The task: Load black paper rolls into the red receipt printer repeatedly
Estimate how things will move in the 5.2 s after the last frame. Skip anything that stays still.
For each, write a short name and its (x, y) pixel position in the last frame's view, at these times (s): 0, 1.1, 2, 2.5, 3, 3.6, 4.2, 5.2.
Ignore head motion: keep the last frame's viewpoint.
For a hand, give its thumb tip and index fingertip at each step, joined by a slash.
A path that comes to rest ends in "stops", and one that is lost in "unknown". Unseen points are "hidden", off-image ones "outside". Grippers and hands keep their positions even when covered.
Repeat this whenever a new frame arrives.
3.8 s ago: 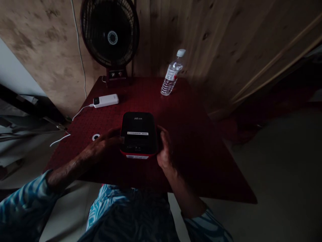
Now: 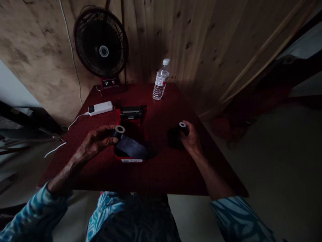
left hand: (120, 140)/(121, 130) (131, 133)/(136, 137) (128, 157)/(133, 154) (130, 164)/(134, 155) (119, 133)/(117, 122) (116, 140)/(118, 124) (119, 144)/(118, 124) unknown
right hand: (179, 132)/(180, 122) (158, 166)/(152, 157) (157, 125)/(155, 118) (148, 127)/(144, 132) (143, 134)/(144, 123) (151, 136)/(146, 132) stops

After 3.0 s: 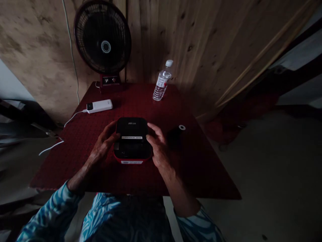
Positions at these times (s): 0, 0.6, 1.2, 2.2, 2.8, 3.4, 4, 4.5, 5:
black paper roll: hidden hidden hidden hidden (132, 132) (96, 130) stops
black paper roll: (180, 132) (180, 132) (180, 132) (180, 132) (180, 132) (180, 132) (180, 132) (181, 132) (159, 161)
left hand: (119, 132)/(117, 121) (116, 140)/(118, 122) (119, 144)/(118, 123) unknown
right hand: (144, 134)/(145, 123) (152, 137)/(146, 132) (151, 138)/(146, 134) (151, 136)/(146, 132) (150, 136)/(146, 132) (149, 137)/(146, 133) (182, 136)/(180, 127) (179, 132)/(179, 125) (173, 168)/(163, 154)

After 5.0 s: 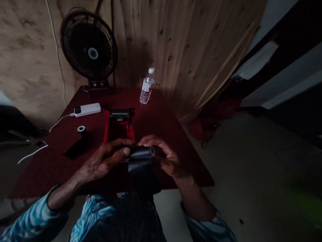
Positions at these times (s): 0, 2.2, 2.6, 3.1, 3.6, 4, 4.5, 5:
red and black receipt printer: (119, 131) (119, 131) (119, 131) (119, 131) (119, 131) (119, 136) (118, 138) (120, 139)
right hand: (153, 158)/(145, 147) (157, 149)/(151, 145) (156, 143)/(151, 142) (154, 144)/(149, 142) (146, 129)/(143, 126) (131, 104)/(126, 107) (136, 139)/(128, 141) (134, 134)/(134, 124)

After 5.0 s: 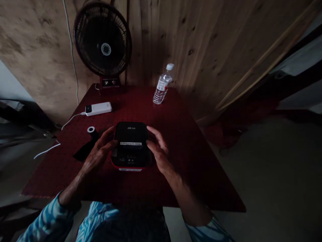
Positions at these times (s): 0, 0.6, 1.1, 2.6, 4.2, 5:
left hand: (118, 139)/(117, 126) (110, 141)/(113, 132) (116, 148)/(113, 129) (115, 148)/(120, 136) (127, 135)/(135, 134) (121, 141)/(125, 121)
right hand: (147, 140)/(147, 128) (155, 138)/(153, 130) (153, 140)/(150, 136) (144, 133)/(139, 132) (150, 145)/(141, 143) (212, 133)/(195, 126)

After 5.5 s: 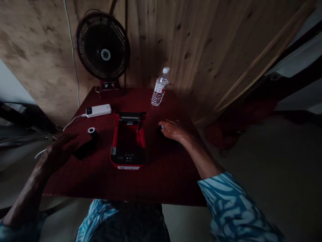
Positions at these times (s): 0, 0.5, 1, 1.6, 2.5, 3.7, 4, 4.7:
black paper roll: (93, 134) (92, 134) (115, 139) hidden hidden hidden hidden hidden
left hand: (76, 143)/(78, 138) (93, 135)/(93, 131) (117, 142)/(120, 135) (130, 138)/(133, 141) (120, 164)/(131, 159) (117, 140)/(114, 125) unknown
right hand: (163, 129)/(158, 127) (159, 125)/(157, 118) (157, 148)/(151, 143) (155, 150)/(148, 146) (155, 139)/(151, 134) (145, 140)/(144, 131) (149, 142)/(147, 136) (147, 144)/(144, 140)

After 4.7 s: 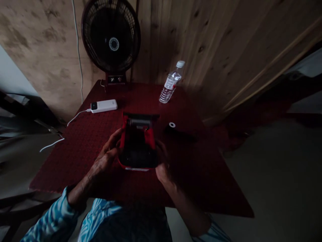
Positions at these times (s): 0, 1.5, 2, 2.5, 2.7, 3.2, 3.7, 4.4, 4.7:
red and black receipt printer: (138, 145) (145, 145) stops
black paper roll: hidden (131, 134) (97, 134) stops
black paper roll: (171, 128) (171, 128) (171, 128) (170, 128) (175, 131) (149, 167) (136, 139) hidden hidden
left hand: (123, 149)/(124, 128) (118, 135)/(121, 126) (96, 133)/(95, 128) unknown
right hand: (155, 145)/(151, 140) (156, 145)/(151, 139) (170, 138)/(166, 130) (166, 126)/(164, 121) (175, 128)/(171, 124) (156, 169)/(149, 155) (179, 168)/(164, 152) (170, 147)/(164, 142) (168, 148)/(162, 144)

